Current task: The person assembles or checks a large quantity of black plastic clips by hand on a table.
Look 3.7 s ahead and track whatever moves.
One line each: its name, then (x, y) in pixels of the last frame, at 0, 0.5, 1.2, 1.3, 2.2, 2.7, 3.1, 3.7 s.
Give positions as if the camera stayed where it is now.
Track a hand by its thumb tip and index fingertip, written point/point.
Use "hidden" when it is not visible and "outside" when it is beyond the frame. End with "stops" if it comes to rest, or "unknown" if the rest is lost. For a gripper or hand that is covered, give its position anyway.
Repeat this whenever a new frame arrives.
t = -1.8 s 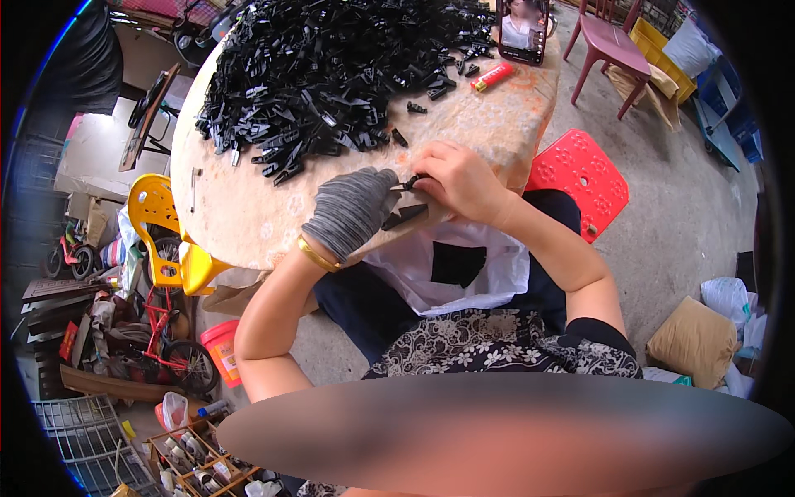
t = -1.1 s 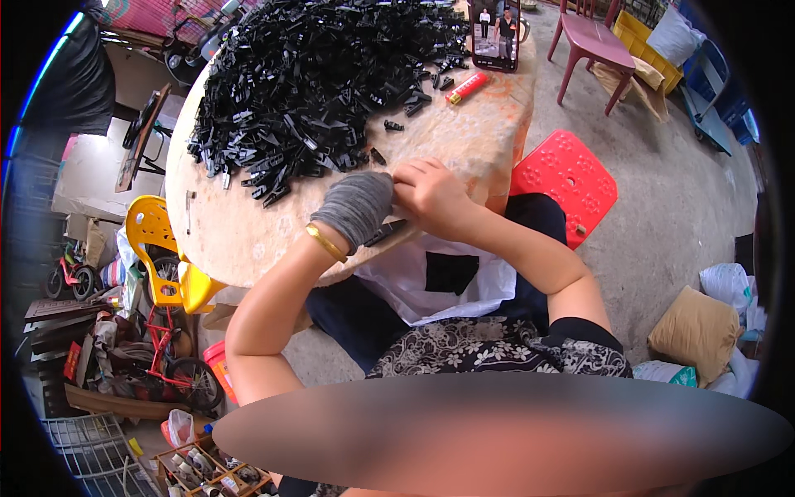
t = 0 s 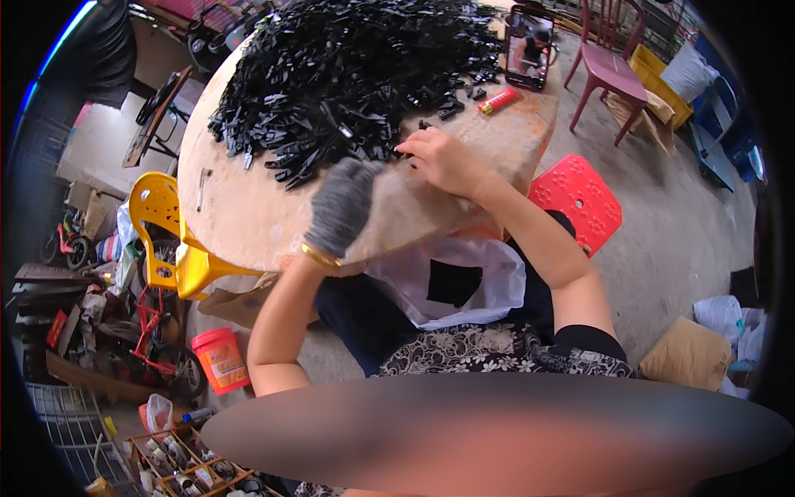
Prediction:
small black plastic clip piece: (401, 150) (408, 177) (403, 183) (404, 185) hidden hidden hidden hidden
black plastic clip: hidden hidden (389, 198) (389, 198) (406, 187) (394, 180) (401, 185) (405, 213)
left hand: (369, 186)/(381, 166) (359, 163)/(361, 146) (387, 207)/(384, 194) (383, 207)/(384, 193) (401, 190)/(395, 179) (394, 194)/(388, 182) (400, 189)/(397, 179) (404, 228)/(395, 179)
right hand: (414, 160)/(404, 151) (415, 182)/(408, 174) (414, 182)/(407, 176) (415, 182)/(409, 178) (411, 192)/(406, 184) (402, 192)/(404, 184) (405, 188)/(409, 179) (416, 201)/(401, 185)

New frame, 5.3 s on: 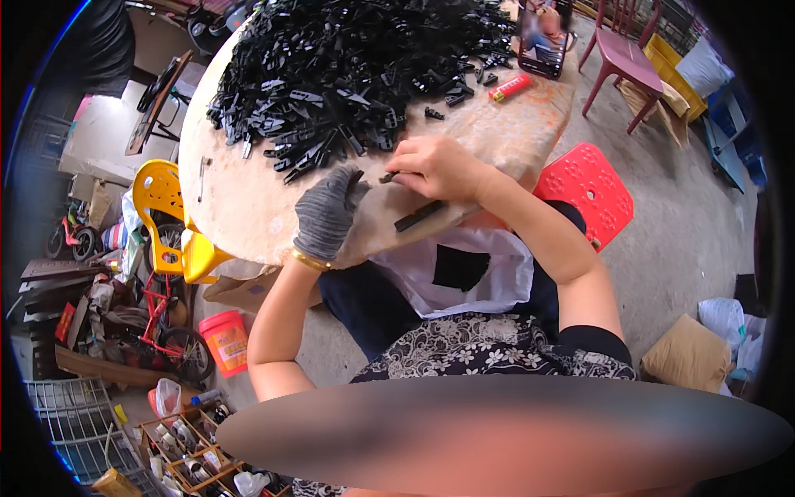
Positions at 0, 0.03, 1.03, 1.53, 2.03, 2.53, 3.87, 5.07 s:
black plastic clip: (354, 181) (357, 181) (378, 186) (390, 178) (397, 176) (394, 191) (409, 206) (409, 206)
black plastic clip: hidden hidden hidden hidden hidden hidden (358, 149) (389, 176)
left hand: (364, 193)/(358, 174) (363, 194)/(357, 175) (377, 194)/(374, 183) (388, 185)/(377, 179) (393, 182)/(384, 172) (391, 200)/(401, 151) (354, 146)/(343, 121) (381, 183)/(377, 171)
right hand: (402, 178)/(395, 170) (401, 180)/(393, 172) (400, 182)/(398, 176) (404, 180)/(400, 170) (400, 185)/(405, 174) (408, 187)/(402, 176) (407, 159)/(402, 158) unknown

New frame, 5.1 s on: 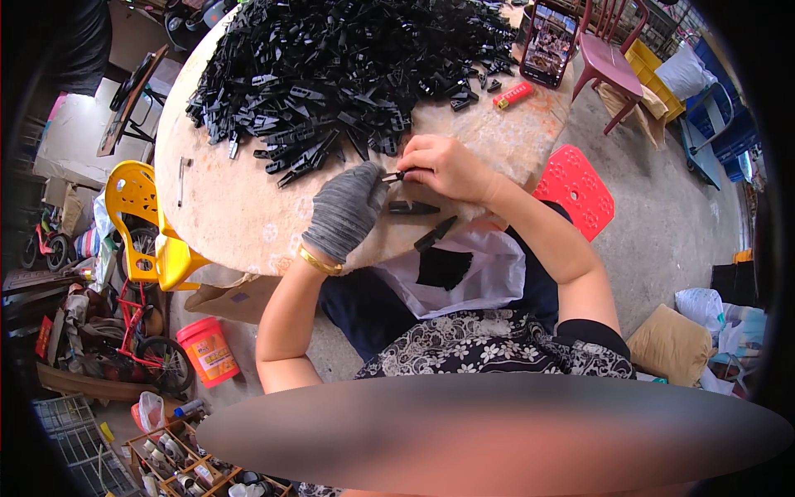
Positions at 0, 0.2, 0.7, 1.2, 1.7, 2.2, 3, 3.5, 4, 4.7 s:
black plastic clip: (389, 179) (393, 176) (405, 175) (402, 182) (398, 188) (406, 212) stops
black plastic clip: hidden hidden hidden hidden hidden hidden (368, 186) (376, 202) (386, 200) (409, 192)
small black plastic clip piece: hidden hidden hidden hidden hidden (404, 118) (404, 156) (396, 182) (396, 186) (392, 187)
left hand: (383, 186)/(378, 174) (388, 181)/(382, 171) (393, 176)/(388, 168) (395, 172)/(391, 161) (393, 200)/(392, 153) (353, 151)/(361, 137) (362, 184)/(361, 167) (371, 202)/(369, 183) (372, 199)/(371, 184) (377, 190)/(371, 182)

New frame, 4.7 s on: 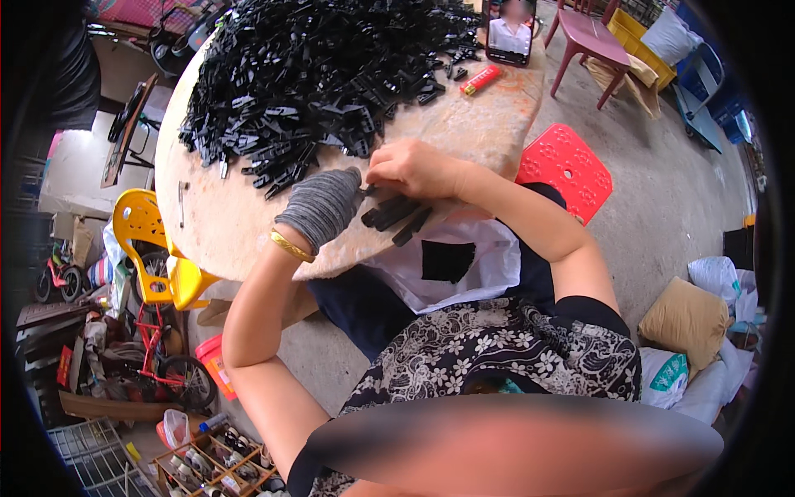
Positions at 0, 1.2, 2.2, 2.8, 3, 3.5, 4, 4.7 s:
black plastic clip: (365, 191) (373, 188) (355, 241) stops
black plastic clip: hidden hidden hidden (359, 159) (358, 160) (357, 164) (368, 176) (373, 178)
left hand: (358, 193)/(352, 185) (361, 195)/(364, 162) (365, 146)/(347, 138) (358, 170)/(353, 152) (356, 166)/(349, 156) (354, 171)/(352, 159) (363, 189)/(357, 177) (373, 178)/(359, 176)
right hand: (380, 188)/(374, 183) (379, 187)/(369, 176) (391, 162)/(401, 157) (394, 164)/(386, 155) (395, 159)/(388, 151) (393, 158)/(384, 150) (391, 169)/(385, 166) (392, 170)/(389, 163)

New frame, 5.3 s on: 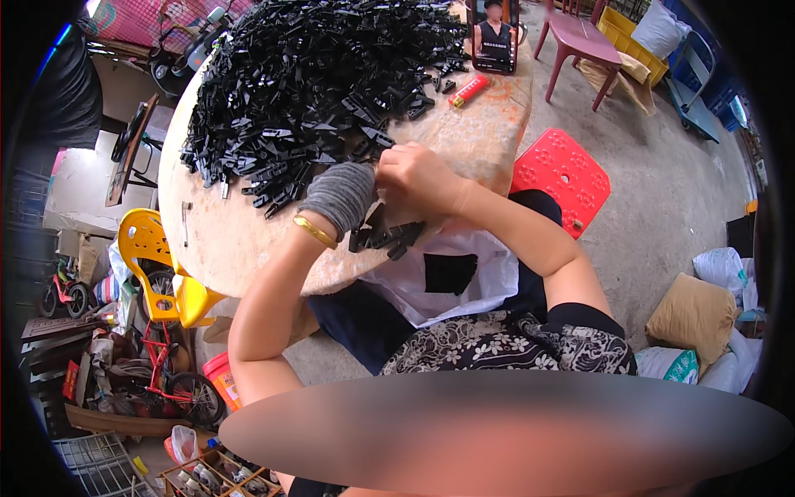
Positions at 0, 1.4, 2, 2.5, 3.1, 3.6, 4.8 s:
black plastic clip: hidden (367, 172) (367, 176) (362, 186) (370, 186) (378, 183) (380, 200)
left hand: (372, 192)/(361, 181) (357, 185)/(350, 181) (352, 179)/(358, 160) (360, 194)/(352, 178) (365, 196)/(361, 182) (372, 185)/(363, 180) (361, 192)/(356, 161)
right hand: (385, 185)/(383, 181) (381, 163)/(379, 160) (392, 175)/(391, 168) (395, 182)/(386, 171) (393, 179)/(387, 173) (388, 184)/(386, 176) (378, 193)/(377, 188)

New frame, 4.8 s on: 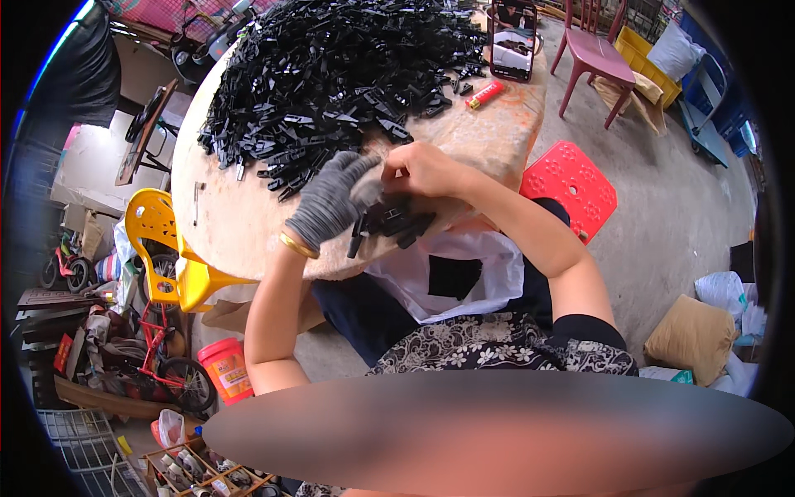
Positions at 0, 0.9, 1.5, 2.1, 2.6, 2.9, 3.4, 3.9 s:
black plastic clip: hidden (363, 162) (367, 170) (374, 177) (375, 176) (378, 176) (385, 176) (386, 173)
small black plastic clip piece: hidden (393, 142) (397, 163) (391, 172) (391, 173) (391, 174) (392, 170) hidden
left hand: (372, 185)/(369, 156) (365, 174)/(367, 159) (359, 183)/(360, 162) (366, 185)/(364, 174) (370, 185)/(365, 173) (375, 182)/(370, 171) stops
right hand: (389, 189)/(387, 184) (403, 147)/(395, 137) (398, 171)/(395, 163) (399, 173)/(394, 165) (398, 172)/(394, 166) (399, 174)/(394, 168) (399, 175)/(400, 166) (397, 175)/(406, 171)

